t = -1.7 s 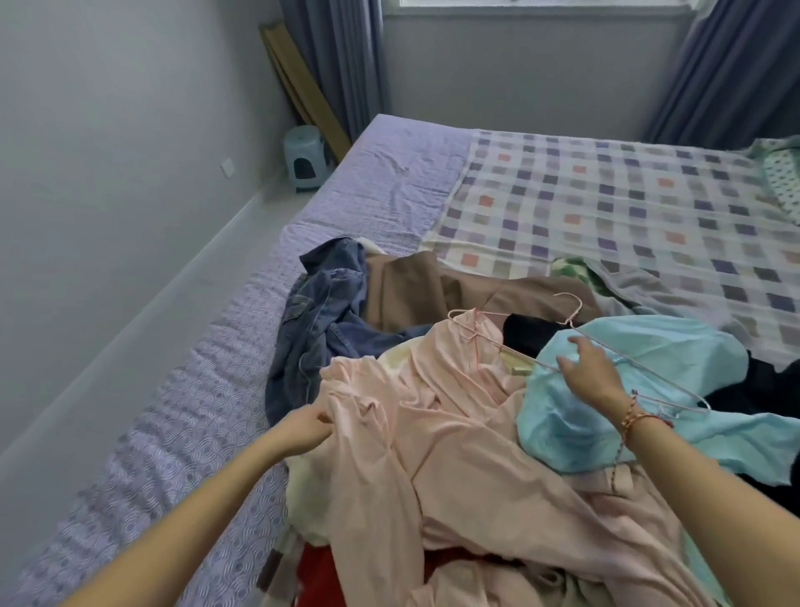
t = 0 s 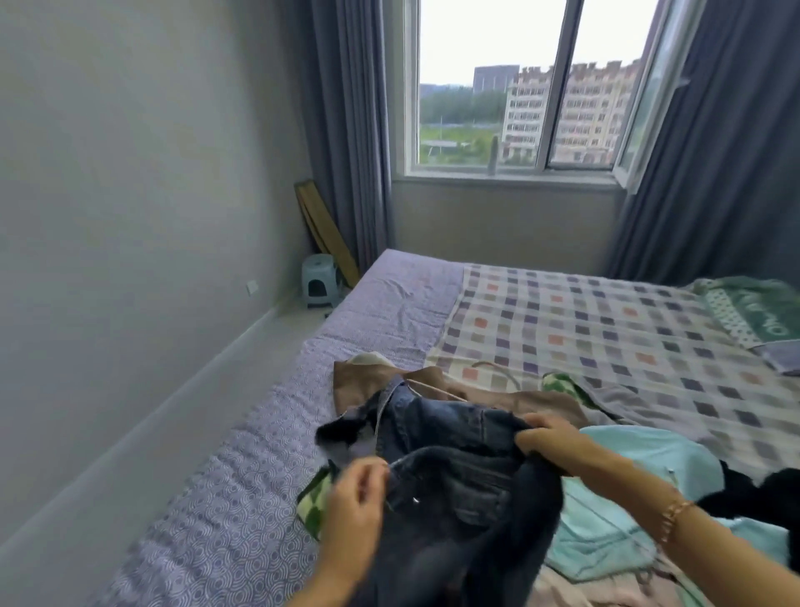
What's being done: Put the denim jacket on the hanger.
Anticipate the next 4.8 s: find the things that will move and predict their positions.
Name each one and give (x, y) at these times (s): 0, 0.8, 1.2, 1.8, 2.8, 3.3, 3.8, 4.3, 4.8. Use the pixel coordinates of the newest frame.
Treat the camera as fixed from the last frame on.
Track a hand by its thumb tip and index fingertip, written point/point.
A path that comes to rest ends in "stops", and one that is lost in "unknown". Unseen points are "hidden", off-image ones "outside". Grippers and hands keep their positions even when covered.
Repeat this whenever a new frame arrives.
blue denim jacket: (456, 501) outside outside outside outside outside outside outside outside
pink wire hanger: (512, 419) outside outside outside outside outside outside (734, 495) (662, 563)
left hand: (394, 472)/(402, 476) (604, 508)/(601, 499) (747, 543)/(721, 509) (556, 468)/(567, 451) (576, 496)/(563, 478) outside outside/(743, 457) (747, 480)/(604, 484) (668, 568)/(532, 488)
right hand: (517, 451)/(524, 450) outside outside/(773, 516) outside (738, 534)/(714, 565) (796, 542)/(799, 570) outside outside/(671, 598) outside

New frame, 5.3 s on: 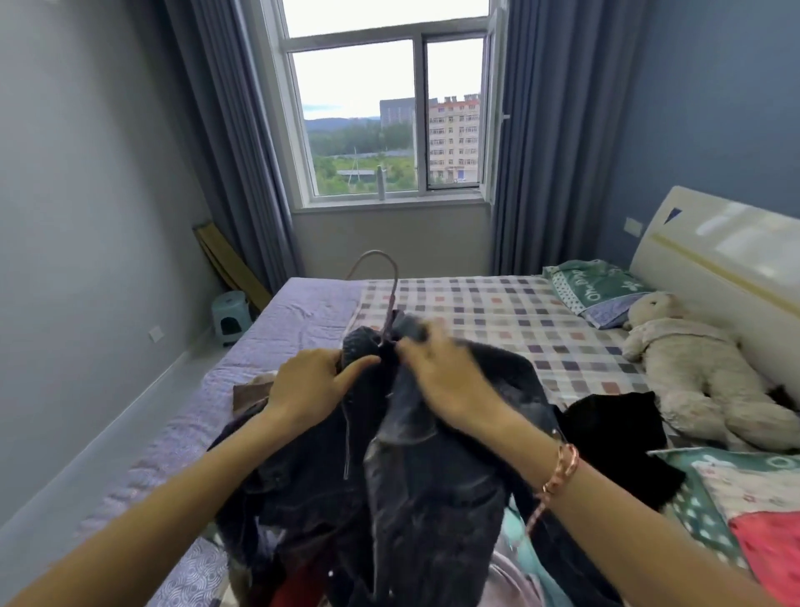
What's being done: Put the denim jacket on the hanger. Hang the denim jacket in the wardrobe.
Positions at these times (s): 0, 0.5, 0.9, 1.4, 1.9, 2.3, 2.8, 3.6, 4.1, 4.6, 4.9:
blue denim jacket: (400, 476) (328, 441) (116, 349) hidden hidden hidden hidden hidden hidden hidden hidden
pink wire hanger: (386, 335) (272, 310) outside hidden hidden hidden hidden hidden hidden hidden hidden
left hand: (378, 357)/(327, 385) (234, 312)/(176, 333) outside unknown
right hand: (398, 340)/(399, 344) (326, 313)/(331, 322) (47, 85)/(49, 143) unknown

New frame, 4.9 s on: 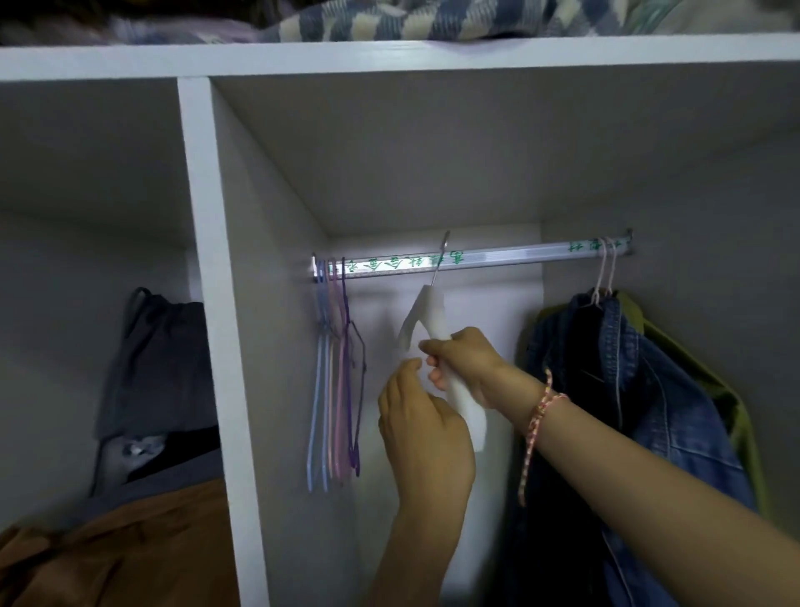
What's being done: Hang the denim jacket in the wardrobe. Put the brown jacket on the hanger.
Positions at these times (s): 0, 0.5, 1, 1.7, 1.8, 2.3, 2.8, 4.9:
wide white hanger: (435, 328) (725, 474) hidden hidden hidden hidden hidden hidden
left hand: (423, 393)/(413, 347) (666, 552)/(598, 427) unknown
right hand: (423, 349)/(428, 359) outside unknown

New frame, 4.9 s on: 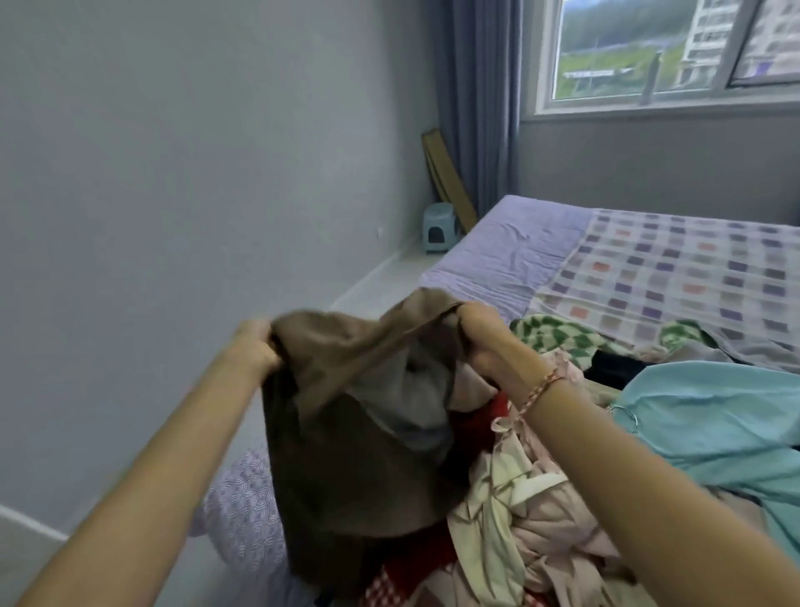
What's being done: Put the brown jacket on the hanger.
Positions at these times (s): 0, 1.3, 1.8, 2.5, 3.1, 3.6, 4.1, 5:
brown jacket: (362, 419) (389, 475) (408, 490) (460, 475) (434, 478) (396, 523) (354, 551) (310, 580)
wide white hanger: (538, 484) (538, 484) (538, 484) (623, 448) (629, 397) (726, 537) (461, 602) (327, 568)
left hand: (281, 348)/(295, 342) (391, 488)/(398, 493) (330, 477)/(346, 485) (404, 428)/(404, 430) (411, 416)/(405, 421) (345, 419)/(343, 443) (391, 456)/(365, 424) (270, 482)/(298, 444)
right hand: (442, 312)/(429, 310) (455, 336)/(454, 344) (501, 417)/(507, 424) (630, 449)/(643, 457) (619, 400)/(641, 410) (521, 372)/(535, 365) (382, 461)/(394, 444) (376, 517)/(395, 457)

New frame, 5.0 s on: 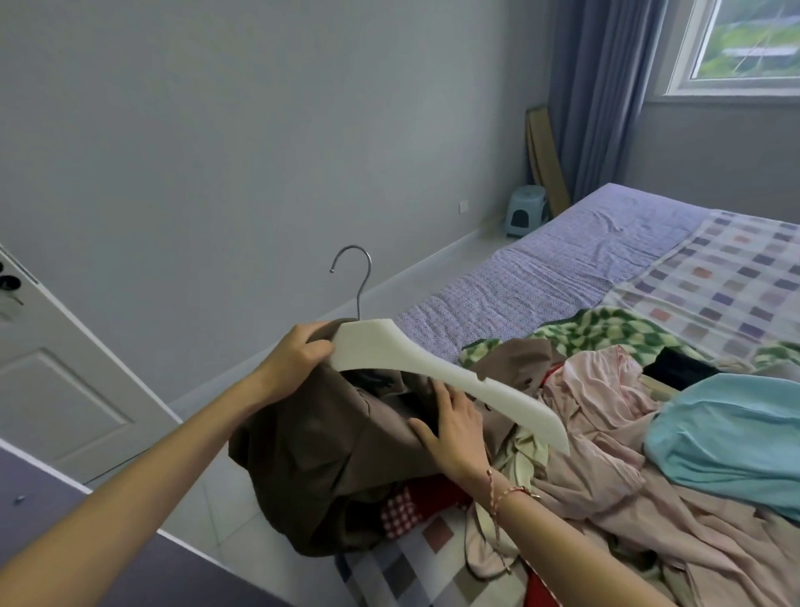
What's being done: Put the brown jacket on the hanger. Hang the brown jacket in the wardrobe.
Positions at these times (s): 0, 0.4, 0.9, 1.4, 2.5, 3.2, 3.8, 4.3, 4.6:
brown jacket: (350, 451) (332, 451) (364, 409) (366, 406) (355, 396) (271, 388) outside hidden hidden
wide white hanger: (375, 347) (324, 358) (353, 300) (339, 270) (266, 267) (26, 224) hidden hidden hidden
left hand: (338, 346)/(362, 330) (321, 391)/(313, 350) (350, 321)/(336, 301) (343, 294)/(329, 274) (271, 296)/(257, 260) (81, 278)/(73, 221) unknown
right hand: (409, 415)/(435, 380) (463, 343)/(460, 348) (415, 190)/(413, 196) (400, 200)/(399, 201) (396, 235)/(400, 254) (207, 266)/(251, 243) outside unknown

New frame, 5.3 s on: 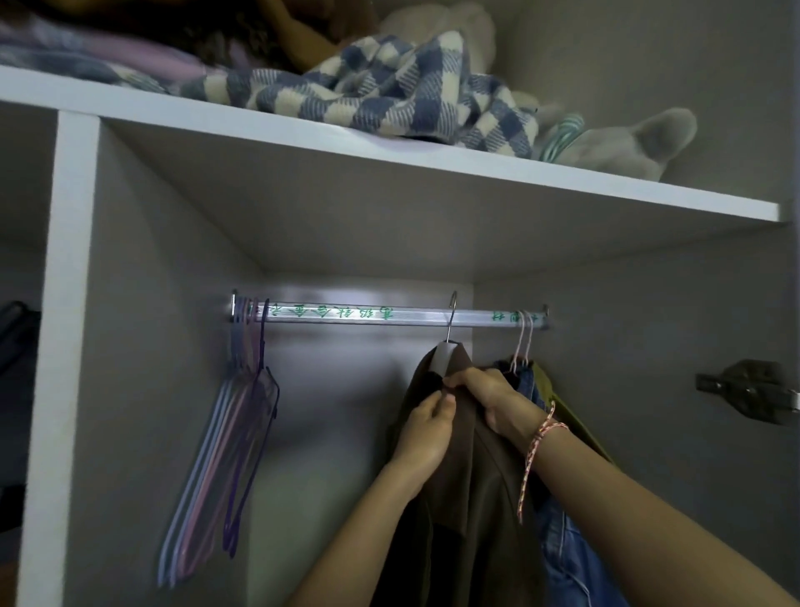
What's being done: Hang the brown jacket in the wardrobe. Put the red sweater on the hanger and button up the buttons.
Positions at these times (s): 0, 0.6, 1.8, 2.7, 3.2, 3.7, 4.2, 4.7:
brown jacket: (469, 501) (487, 542) (444, 500) (444, 500) hidden hidden hidden hidden
wide white hanger: (444, 359) (452, 377) (433, 380) (433, 380) hidden hidden hidden hidden
purple wire hanger: (256, 432) (256, 432) (302, 396) outside hidden hidden hidden hidden
left hand: (452, 393)/(448, 386) (443, 441)/(430, 411) (267, 455)/(276, 410) outside unknown
right hand: (447, 388)/(450, 388) (454, 396)/(477, 370) (318, 400)/(306, 412) unknown

